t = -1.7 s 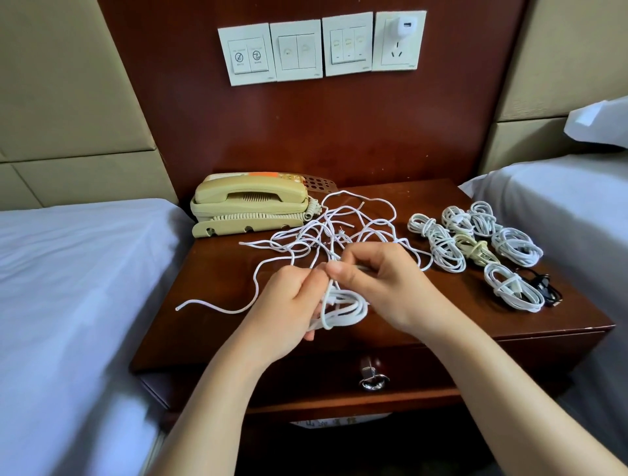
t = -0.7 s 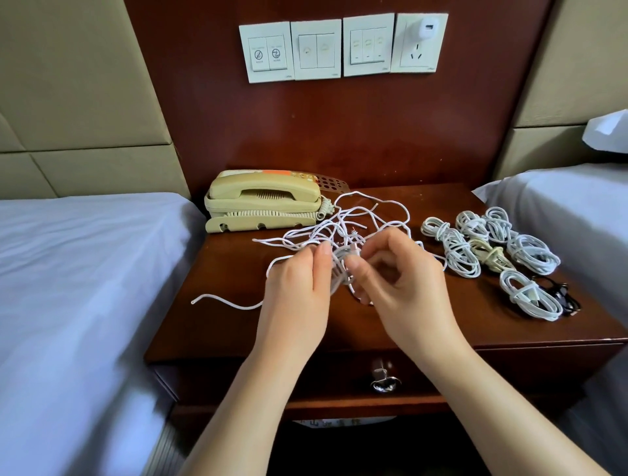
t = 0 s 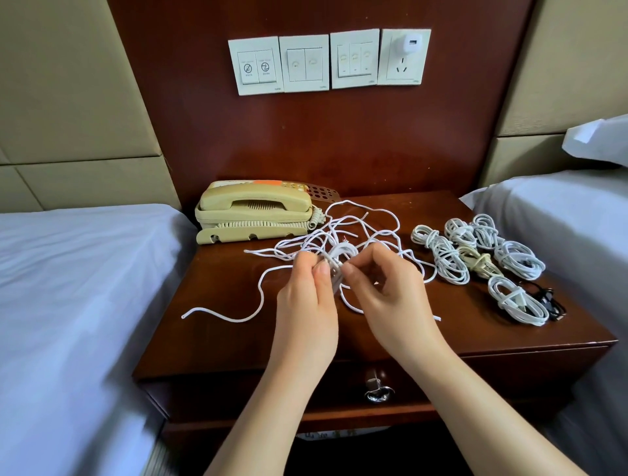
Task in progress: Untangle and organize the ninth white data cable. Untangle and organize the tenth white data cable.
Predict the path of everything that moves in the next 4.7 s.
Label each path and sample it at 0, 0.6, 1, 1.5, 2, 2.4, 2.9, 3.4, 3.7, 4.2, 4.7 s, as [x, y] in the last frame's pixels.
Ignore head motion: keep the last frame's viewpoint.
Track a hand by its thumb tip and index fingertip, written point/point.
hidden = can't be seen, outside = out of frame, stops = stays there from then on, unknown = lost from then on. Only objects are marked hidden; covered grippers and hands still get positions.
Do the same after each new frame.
white coiled data cable: [339, 264] [338, 281] [333, 275] [334, 276] [362, 264] [431, 241] [480, 295] [477, 298] stops
white data cable with frayed section: [285, 261] [285, 261] [285, 261] [285, 261] [285, 261] [285, 261] [285, 261] [285, 261] [285, 261] [285, 261] [274, 251]
left hand: [321, 257]/[328, 271] [322, 262]/[336, 276] [314, 263]/[337, 265] [319, 259]/[346, 270] [343, 248]/[369, 257] [412, 245]/[442, 242] [435, 304]/[423, 265] [412, 296]/[410, 268] [330, 274]/[313, 237] [272, 272]/[259, 256] [248, 258]/[264, 268]
right hand: [339, 265]/[342, 277] [336, 272]/[337, 283] [333, 275]/[331, 268] [338, 273]/[330, 274] [363, 258]/[358, 265] [431, 237]/[425, 237] [463, 282]/[461, 282] [442, 269]/[437, 271] [359, 292]/[360, 269] [330, 271]/[332, 254] [316, 264]/[311, 243]

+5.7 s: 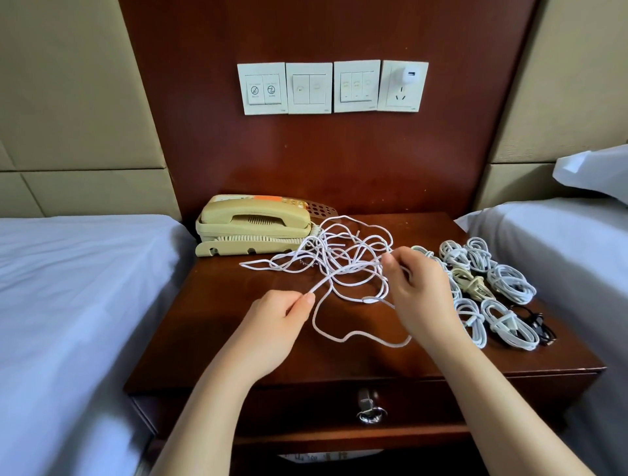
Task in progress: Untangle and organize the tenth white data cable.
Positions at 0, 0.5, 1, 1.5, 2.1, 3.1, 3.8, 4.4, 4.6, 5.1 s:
white data cable with frayed section: [334, 285] [333, 287] [340, 292] [313, 334] [330, 309] [308, 312] [309, 321] [343, 303] [335, 306] [284, 306]
left hand: [311, 287]/[289, 321] [325, 280]/[318, 321] [332, 261]/[322, 307] [285, 256]/[299, 285] [320, 275]/[322, 306] [301, 262]/[295, 295] [273, 259]/[296, 286] [327, 270]/[338, 318] [325, 269]/[331, 325] [268, 251]/[282, 281]
right hand: [383, 253]/[390, 282] [354, 272]/[339, 288] [345, 280]/[350, 303] [305, 334]/[323, 354] [320, 284]/[332, 305] [310, 307]/[317, 339] [298, 320]/[310, 343] [327, 276]/[335, 302] [329, 275]/[340, 301] [289, 307]/[291, 333]

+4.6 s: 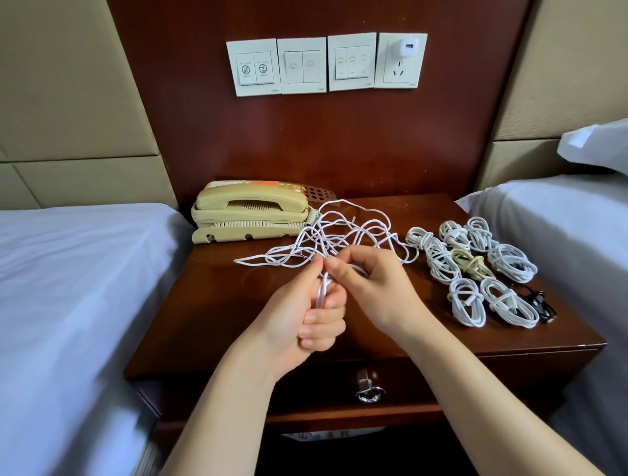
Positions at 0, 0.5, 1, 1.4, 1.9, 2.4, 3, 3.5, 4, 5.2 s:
white data cable with frayed section: [324, 285] [279, 283] [261, 301] [297, 281] [313, 277] [276, 256] [276, 254] [298, 253] [301, 265] [254, 266]
white tangled data cable: [348, 234] [348, 234] [348, 234] [348, 234] [344, 260] [352, 250] [341, 247] [363, 240] [354, 243] [350, 239]
left hand: [320, 251]/[326, 306] [262, 235]/[276, 265] [233, 238]/[259, 269] [295, 243]/[310, 296] [307, 269]/[309, 305] [252, 241]/[266, 274] [260, 233]/[267, 277] [277, 246]/[315, 264] [263, 251]/[284, 272] [209, 245]/[227, 258]
right hand: [325, 257]/[336, 283] [285, 291]/[288, 316] [260, 309]/[266, 323] [299, 254]/[301, 275] [351, 265]/[350, 251] [318, 276]/[322, 272] [289, 261]/[286, 270] [325, 233]/[315, 250] [350, 260]/[364, 283] [338, 261]/[345, 274]

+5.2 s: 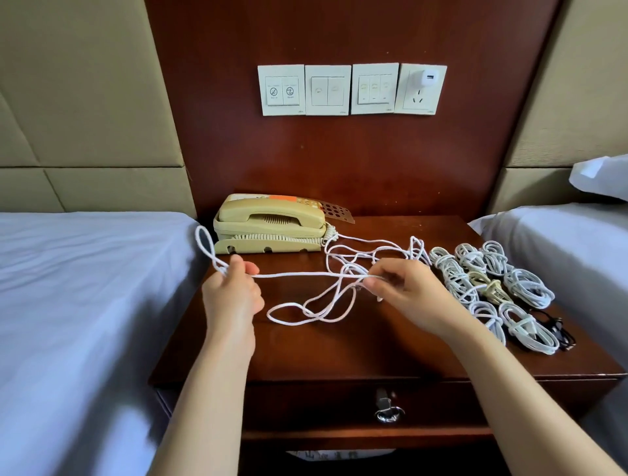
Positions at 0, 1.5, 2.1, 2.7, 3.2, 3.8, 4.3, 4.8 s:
white data cable with frayed section: [280, 280] [249, 273] [237, 265] [240, 266] [326, 294] [324, 298] [293, 276] [294, 273]
white tangled data cable: [378, 258] [341, 266] [361, 264] [371, 256] stops
left hand: [236, 257]/[254, 270] [235, 253]/[250, 272] [213, 252]/[234, 264] [212, 258]/[228, 271] [320, 275]/[327, 295] [313, 284]/[326, 307] [275, 268]/[295, 280] [295, 265]/[316, 281]
right hand: [361, 278]/[368, 292] [355, 251]/[359, 263] [377, 253]/[398, 232] [420, 232]/[412, 253] [369, 288]/[380, 313] [359, 290]/[346, 307] [396, 222]/[377, 250] [358, 254]/[364, 276]

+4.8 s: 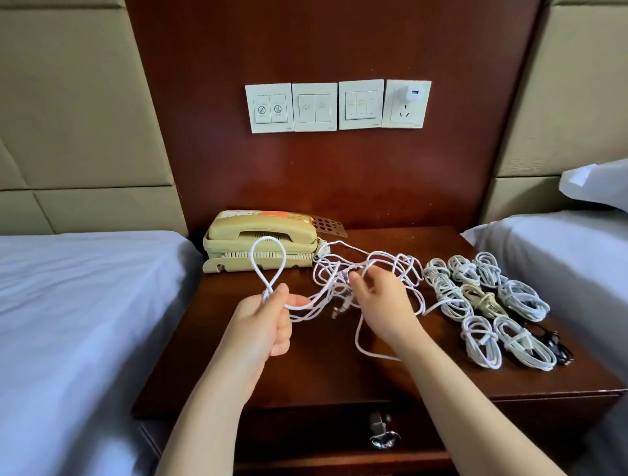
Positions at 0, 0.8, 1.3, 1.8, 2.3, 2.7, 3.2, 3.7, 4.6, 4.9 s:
white data cable with frayed section: [283, 292] [307, 308] [320, 302] [280, 312] [265, 331] [301, 333] [292, 316] [262, 332] [325, 326] [323, 324]
left hand: [282, 284]/[305, 301] [311, 315]/[301, 342] [320, 296]/[312, 342] [287, 273]/[314, 322] [246, 274]/[282, 304] [301, 279]/[325, 331] [301, 284]/[301, 329] [244, 271]/[268, 299] [336, 295]/[336, 352] [333, 281]/[348, 327]
right hand: [348, 271]/[355, 293] [336, 264]/[330, 285] [355, 268]/[344, 262] [301, 336]/[304, 357] [275, 331]/[287, 351] [301, 282]/[308, 308] [301, 302]/[314, 329] [273, 360]/[289, 374] [330, 290]/[335, 316] [331, 302]/[338, 338]

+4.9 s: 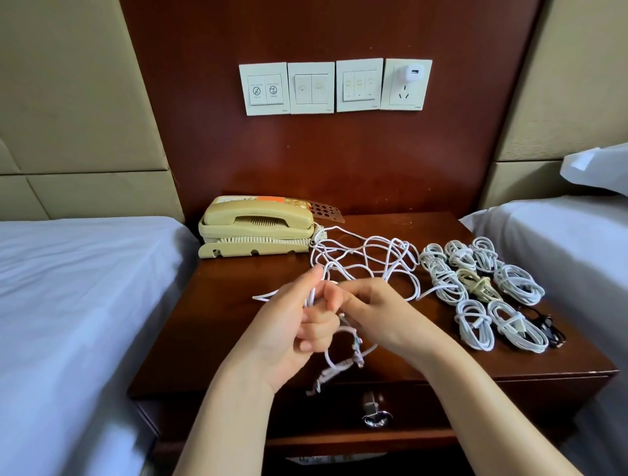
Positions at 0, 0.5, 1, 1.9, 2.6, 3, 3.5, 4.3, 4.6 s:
white data cable with frayed section: [316, 306] [305, 321] [315, 324] [334, 323] [243, 306] [222, 303] [210, 299] [271, 314] [290, 305]
white tangled data cable: [368, 259] [368, 259] [368, 259] [368, 259] [348, 264] [351, 267] [353, 267] [362, 264] [362, 264]
left hand: [326, 264]/[340, 308] [293, 260]/[299, 283] [298, 269]/[320, 296] [359, 287]/[335, 337] [233, 266]/[233, 296] [204, 268]/[202, 294] [206, 253]/[211, 295] [283, 270]/[274, 330] [292, 278]/[284, 334]
right hand: [325, 285]/[332, 321] [317, 345]/[317, 361] [320, 338]/[345, 359] [337, 300]/[346, 317] [366, 269]/[359, 275] [388, 275]/[384, 254] [337, 286]/[322, 288] [301, 332]/[282, 274] [304, 298]/[298, 299]

